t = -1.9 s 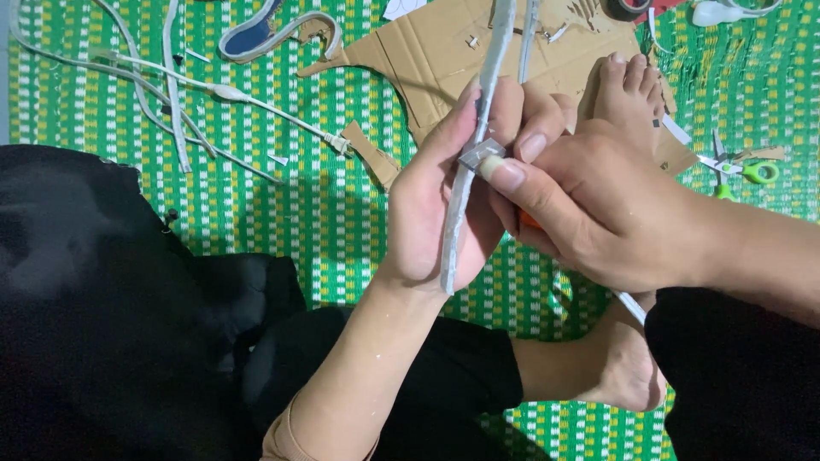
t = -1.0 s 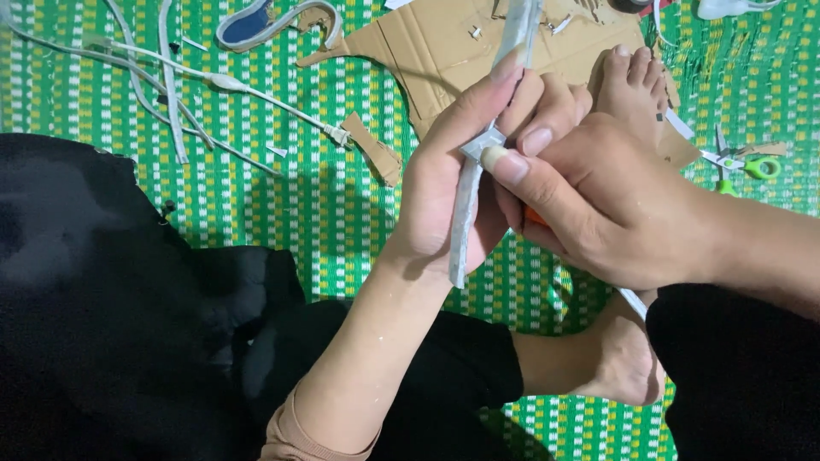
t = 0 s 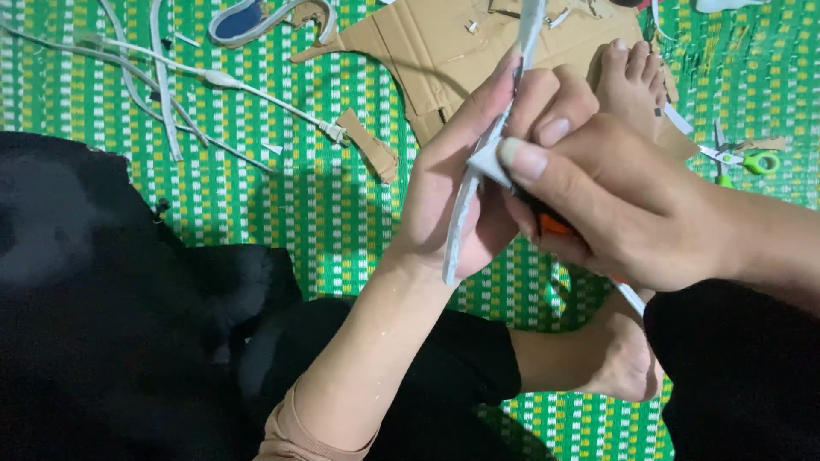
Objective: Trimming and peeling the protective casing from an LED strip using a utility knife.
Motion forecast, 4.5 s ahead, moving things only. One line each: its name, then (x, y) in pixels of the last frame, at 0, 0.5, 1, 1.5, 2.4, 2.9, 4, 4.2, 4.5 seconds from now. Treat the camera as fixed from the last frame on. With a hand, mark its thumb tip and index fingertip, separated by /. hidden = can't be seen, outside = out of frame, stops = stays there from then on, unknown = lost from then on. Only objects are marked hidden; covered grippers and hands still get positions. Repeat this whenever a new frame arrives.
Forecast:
white LED strip: (505, 109) (504, 111) (499, 113) (488, 116) (495, 107) (500, 95) (502, 98) stops
orange and black utility knife: (553, 220) (545, 215) (542, 214) (544, 215) (544, 218) (542, 226) (549, 234) (551, 234) (533, 261)
left hand: (506, 70)/(502, 149) (503, 66)/(500, 144) (514, 62)/(496, 131) (497, 50)/(559, 86) (493, 57)/(502, 122) (503, 60)/(500, 130) (505, 70)/(497, 135) (499, 70)/(502, 130) (505, 62)/(494, 134)
right hand: (524, 156)/(536, 242) (509, 164)/(541, 237) (504, 167)/(536, 239) (503, 164)/(537, 233) (511, 162)/(538, 239) (491, 178)/(532, 243) (482, 180)/(526, 252) (482, 179)/(522, 252) (464, 221)/(520, 295)

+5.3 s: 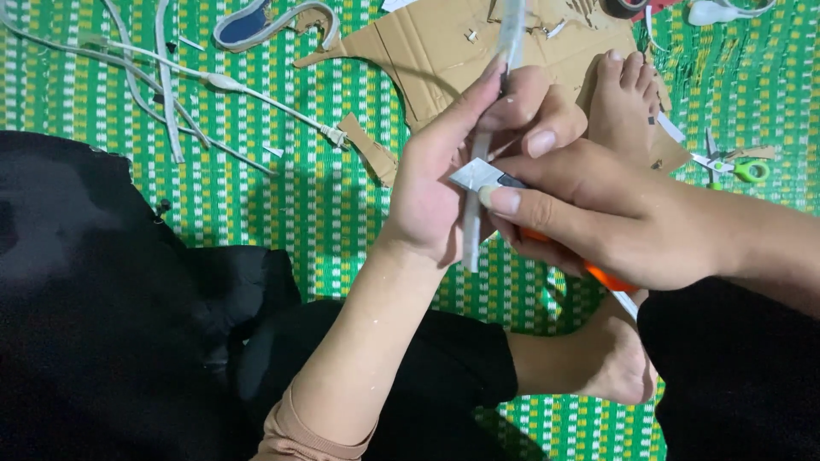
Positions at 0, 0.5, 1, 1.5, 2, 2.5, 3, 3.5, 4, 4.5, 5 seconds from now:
white LED strip: (491, 113) (483, 111) (470, 113) (475, 117) (477, 119) (487, 121) (481, 119) (506, 85) (468, 65) (522, 67) (510, 57)
orange and black utility knife: (545, 234) (549, 235) (547, 236) (545, 246) (546, 254) (551, 252) (558, 226) (569, 179) (585, 192) (555, 202) (548, 204)
left hand: (491, 72)/(496, 132) (483, 60)/(481, 137) (469, 62)/(459, 132) (464, 69)/(473, 141) (479, 70)/(470, 142) (488, 78)/(469, 141) (461, 48)/(480, 109) (504, 95)/(523, 105) (444, 66)/(478, 101) (495, 84)/(557, 108) (481, 58)/(525, 126)
right hand: (507, 206)/(515, 251) (507, 201)/(517, 245) (495, 205)/(530, 256) (503, 201)/(545, 270) (495, 214)/(530, 259) (501, 219)/(533, 252) (495, 254)/(537, 250) (500, 168)/(527, 191) (569, 100)/(551, 202) (515, 149)/(527, 215) (510, 154)/(524, 217)

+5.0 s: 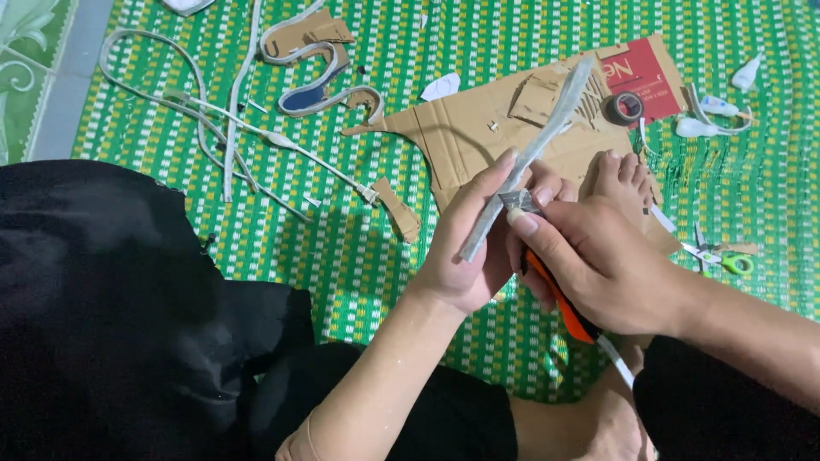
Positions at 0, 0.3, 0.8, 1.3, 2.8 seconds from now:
white LED strip: (525, 159) (514, 164) (513, 170) (504, 170) (494, 176)
orange and black utility knife: (551, 269) (549, 272) (547, 281) (540, 283) (524, 272)
left hand: (505, 157)/(534, 205) (501, 160)/(505, 204) (499, 167)/(535, 204) (500, 164)/(496, 201) (486, 162)/(493, 195)
right hand: (522, 226)/(532, 278) (525, 234)/(534, 275) (519, 224)/(526, 290) (495, 230)/(524, 296) (498, 223)/(505, 279)

